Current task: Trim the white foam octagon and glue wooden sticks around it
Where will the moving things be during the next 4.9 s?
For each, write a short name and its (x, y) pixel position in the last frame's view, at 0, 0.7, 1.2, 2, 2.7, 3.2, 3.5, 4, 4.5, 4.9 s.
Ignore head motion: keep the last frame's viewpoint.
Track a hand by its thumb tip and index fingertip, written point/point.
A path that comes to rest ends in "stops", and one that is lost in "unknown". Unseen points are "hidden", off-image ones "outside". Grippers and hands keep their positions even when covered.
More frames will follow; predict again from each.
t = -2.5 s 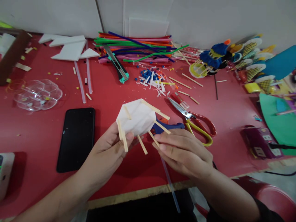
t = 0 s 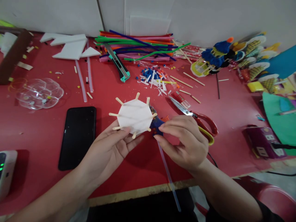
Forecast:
white foam octagon with wooden sticks: (135, 117) (143, 123) (149, 127) (145, 128) (150, 133) (140, 125) (131, 123) (126, 120) (131, 122) (136, 126)
short wooden stick: (149, 129) (158, 146) (166, 157) (161, 155) (158, 159) hidden hidden hidden hidden hidden
blue hot glue gun: (157, 123) (157, 123) (157, 123) (157, 123) (157, 123) (157, 123) (161, 126) (220, 112) (215, 107) (220, 112)
left hand: (134, 128)/(133, 124) (140, 133)/(129, 105) (140, 151)/(141, 110) (148, 146)/(143, 118) (143, 147)/(149, 114) (137, 140)/(133, 116) (129, 134)/(128, 113) (128, 137)/(115, 102) (129, 132)/(114, 100) (130, 135)/(121, 103)
right hand: (157, 134)/(159, 132) (149, 140)/(164, 108) (157, 139)/(161, 117) (154, 138)/(158, 116) (180, 127)/(175, 119) (175, 122)/(166, 113) (174, 133)/(161, 119) (229, 119)/(216, 106) (215, 108)/(202, 98) (155, 126)/(145, 123)

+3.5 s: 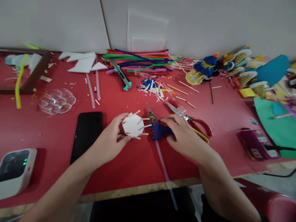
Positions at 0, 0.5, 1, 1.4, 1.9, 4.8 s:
white foam octagon with wooden sticks: (133, 125) (129, 123) (134, 125) (137, 128) (138, 128) hidden
blue hot glue gun: (160, 128) (214, 115) (209, 111) (216, 115) stops
left hand: (131, 135)/(131, 117) (131, 138)/(120, 108) (132, 134)/(119, 106) (132, 136)/(125, 108) (133, 137)/(126, 108) (181, 140)/(181, 134)
right hand: (172, 135)/(160, 122) (223, 122)/(210, 111) (208, 113)/(196, 103) (154, 128)/(145, 125) (152, 127)/(148, 129) (162, 125)/(155, 127)

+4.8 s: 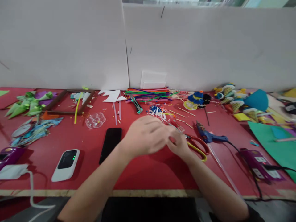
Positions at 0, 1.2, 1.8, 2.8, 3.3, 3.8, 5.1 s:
left hand: (169, 138)/(172, 137) (145, 148)/(148, 142) (145, 147)/(147, 143) (144, 149)/(143, 131) (140, 146)/(140, 128) (141, 151)/(141, 128) (147, 151)/(140, 125)
right hand: (166, 139)/(161, 140) (158, 142)/(155, 143) (159, 142)/(157, 144) (202, 137)/(196, 136) (150, 99)/(151, 96) (140, 102)/(140, 98) (149, 80)/(149, 81)

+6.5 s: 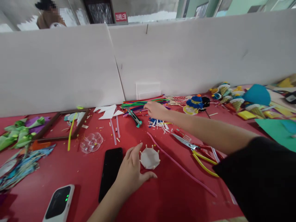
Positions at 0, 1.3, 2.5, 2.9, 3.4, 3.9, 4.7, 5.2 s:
white foam octagon with wooden sticks: (150, 158) (156, 154) (151, 158) (149, 158) (148, 158) (151, 160) (153, 161) (154, 158)
left hand: (154, 178)/(143, 145) (154, 166)/(146, 148) (157, 170)/(146, 148) (153, 170)/(145, 154) (153, 167)/(145, 151) (158, 172)/(148, 151) (157, 173)/(149, 152) (160, 176)/(146, 148)
right hand: (144, 113)/(144, 107) (167, 159)/(168, 160) (171, 164)/(167, 156) (169, 168)/(168, 162) (169, 166)/(165, 159) (168, 164)/(163, 165) (169, 165)/(164, 165) (169, 161)/(166, 161)

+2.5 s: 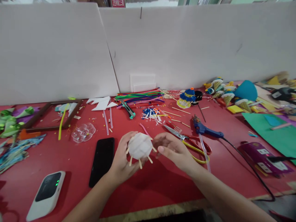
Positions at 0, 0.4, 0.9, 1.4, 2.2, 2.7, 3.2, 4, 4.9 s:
white foam octagon with wooden sticks: (140, 146) (138, 146) (138, 146) (140, 147) (141, 148) (142, 145) (144, 143) (138, 145) (142, 152)
pink pipe cleaner: (144, 129) (144, 129) (144, 129) (144, 129) (144, 129) (144, 129) (144, 129) (157, 142) (170, 145)
left hand: (145, 157)/(135, 136) (142, 157)/(134, 142) (142, 154)/(134, 139) (146, 158)/(137, 138) (145, 159)/(138, 140) (148, 161)/(135, 136) (147, 157)/(138, 132) (140, 159)/(129, 132) (138, 164)/(136, 135)
right hand: (156, 149)/(155, 143) (155, 153)/(154, 148) (155, 151)/(152, 145) (155, 150)/(150, 151) (156, 151)/(151, 151) (156, 147)/(153, 147) (159, 142)/(157, 137) (164, 145)/(159, 147) (161, 146)/(155, 147)

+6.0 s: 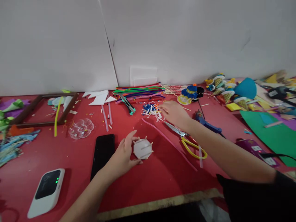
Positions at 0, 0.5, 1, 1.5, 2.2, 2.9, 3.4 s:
blue hot glue gun: (206, 125) (204, 123) (201, 130) stops
left hand: (140, 160)/(136, 133) (142, 160)/(136, 131) (140, 160)/(138, 132) (143, 162)/(137, 132) (144, 164)/(138, 133) (127, 134)/(125, 132) (130, 138)/(127, 134)
right hand: (162, 109)/(159, 110) (215, 130)/(205, 126) (194, 131)/(184, 126) (154, 149)/(150, 148) (153, 151)/(152, 153) (159, 142)/(154, 143) (128, 144)/(129, 144)

